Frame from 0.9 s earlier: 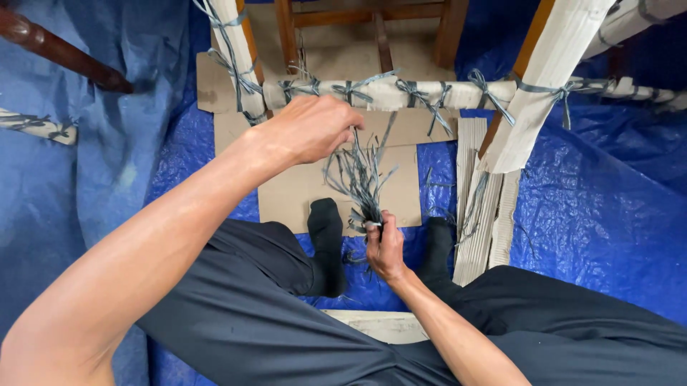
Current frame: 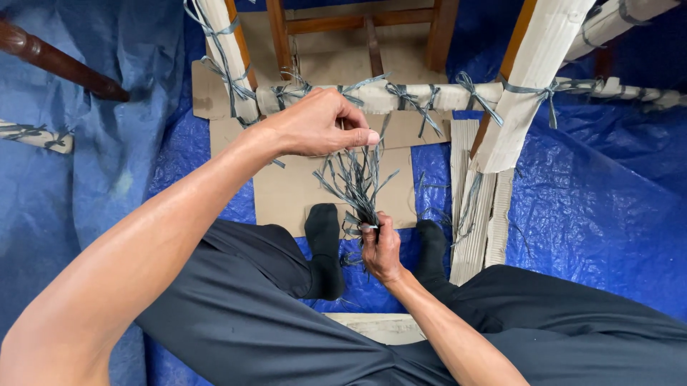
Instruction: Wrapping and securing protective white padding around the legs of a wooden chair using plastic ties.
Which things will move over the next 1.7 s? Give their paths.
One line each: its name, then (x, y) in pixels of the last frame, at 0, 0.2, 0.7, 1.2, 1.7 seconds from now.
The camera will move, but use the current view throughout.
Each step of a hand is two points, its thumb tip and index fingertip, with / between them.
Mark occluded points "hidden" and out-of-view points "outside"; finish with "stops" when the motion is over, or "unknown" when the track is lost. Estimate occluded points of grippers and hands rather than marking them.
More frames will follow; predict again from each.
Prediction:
bundle of gray plastic ties: (364, 204) (364, 203) (388, 202) (402, 235) (402, 235)
single gray plastic tie: hidden hidden (396, 105) (451, 98) (631, 171)
left hand: (375, 140)/(364, 142) (377, 139)/(371, 142) (397, 22)/(398, 42) outside/(464, 13) outside
right hand: (365, 222)/(370, 220) (366, 222)/(372, 218) (388, 214)/(393, 211) (421, 195)/(437, 181) outside/(664, 37)

